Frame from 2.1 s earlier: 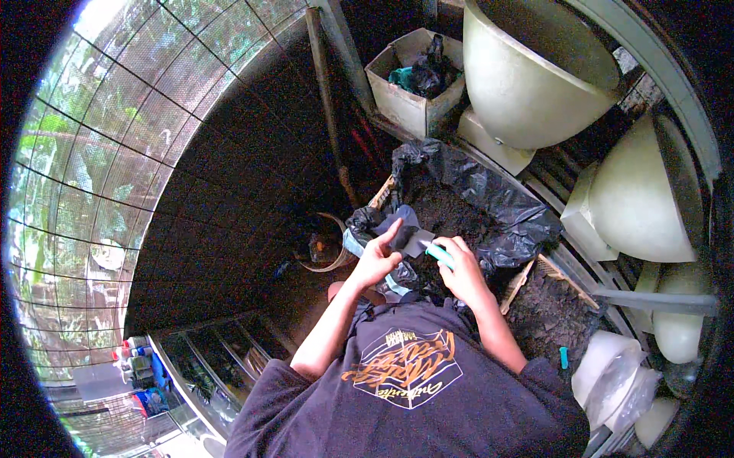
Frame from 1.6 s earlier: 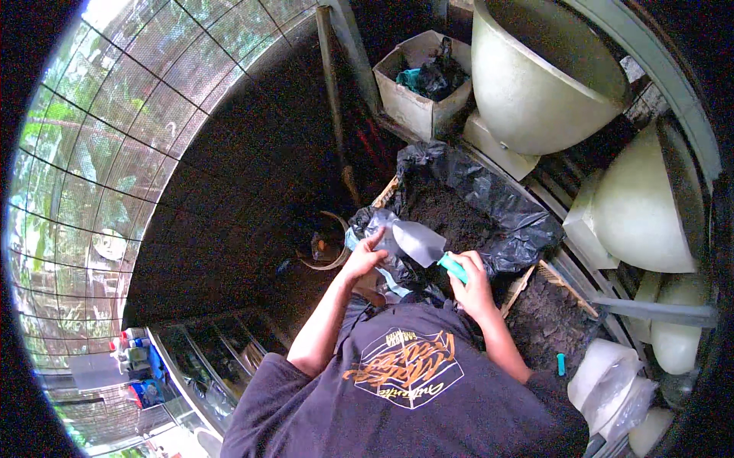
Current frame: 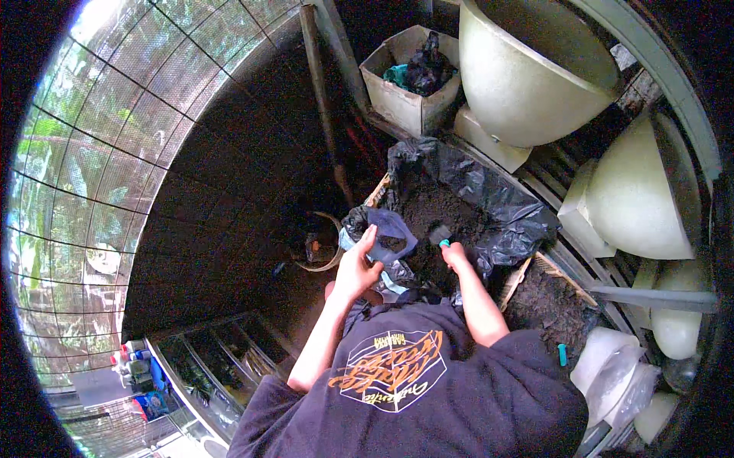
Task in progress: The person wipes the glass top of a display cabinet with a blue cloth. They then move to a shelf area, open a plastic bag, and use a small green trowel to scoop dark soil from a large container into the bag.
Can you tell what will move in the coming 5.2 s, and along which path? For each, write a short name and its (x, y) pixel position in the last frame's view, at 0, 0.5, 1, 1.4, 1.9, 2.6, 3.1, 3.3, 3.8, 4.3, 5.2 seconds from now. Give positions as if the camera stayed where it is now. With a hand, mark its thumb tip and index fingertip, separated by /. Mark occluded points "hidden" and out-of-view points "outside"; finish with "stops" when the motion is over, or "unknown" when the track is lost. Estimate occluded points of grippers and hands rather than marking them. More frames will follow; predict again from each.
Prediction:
small green-handled trowel: (442, 238) (461, 242) (475, 213) (445, 235) (455, 228) (454, 233) (441, 231) (454, 225) (461, 212) (436, 244) (460, 225)
left hand: (377, 264)/(371, 227) (385, 260)/(379, 221) (390, 246)/(383, 209) (376, 263)/(371, 222) (381, 261)/(376, 223) (385, 256)/(379, 219) (376, 265)/(370, 227) (380, 259)/(372, 222) (382, 249)/(370, 212) (373, 265)/(362, 229) (382, 253)/(370, 217)
right hand: (439, 244)/(444, 255) (468, 256)/(467, 260) (484, 237)/(486, 227) (448, 241)/(454, 253) (464, 243)/(462, 245) (458, 241)/(462, 245) (448, 239)/(449, 247) (462, 241)/(461, 243) (472, 233)/(473, 232) (440, 248)/(442, 258) (470, 239)/(471, 243)

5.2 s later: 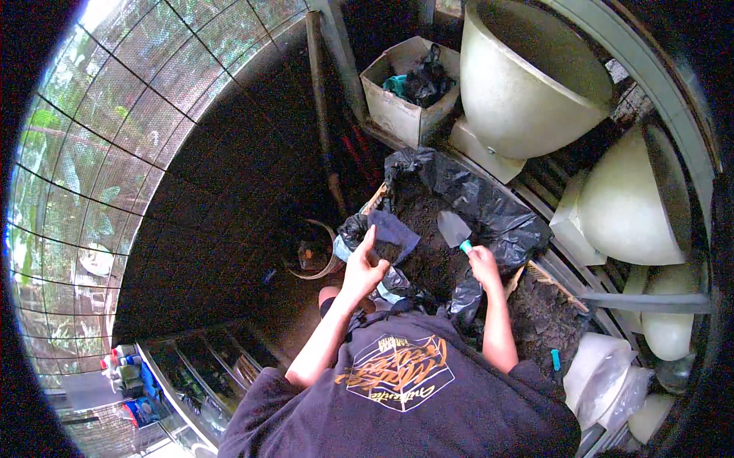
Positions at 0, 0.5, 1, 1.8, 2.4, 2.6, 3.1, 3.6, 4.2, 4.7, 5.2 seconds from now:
small green-handled trowel: (458, 235) (435, 242) (458, 231) (433, 247) (451, 231) (450, 224) (433, 242) (444, 234) (448, 212) (428, 222) (430, 226)
small translucent plastic bag: (392, 238) (378, 246) (394, 236) (388, 241) (397, 236) (400, 232) (378, 246) (378, 243) (399, 230) (403, 237) (394, 242)
left hand: (382, 261)/(372, 224) (371, 272)/(359, 235) (385, 260)/(376, 222) (380, 269)/(367, 232) (390, 260)/(379, 222) (393, 258)/(383, 222) (370, 275)/(358, 240) (373, 272)/(361, 235) (386, 256)/(381, 222) (379, 252)/(383, 227) (368, 225)/(362, 216)
right hand: (467, 248)/(468, 253) (440, 247)/(441, 255) (471, 247)/(470, 247) (435, 252)/(439, 261) (467, 247)/(467, 244) (466, 246)/(467, 242) (434, 246)/(439, 258) (459, 246)/(459, 251) (453, 234)/(460, 221) (420, 243)/(438, 224) (427, 249)/(442, 230)

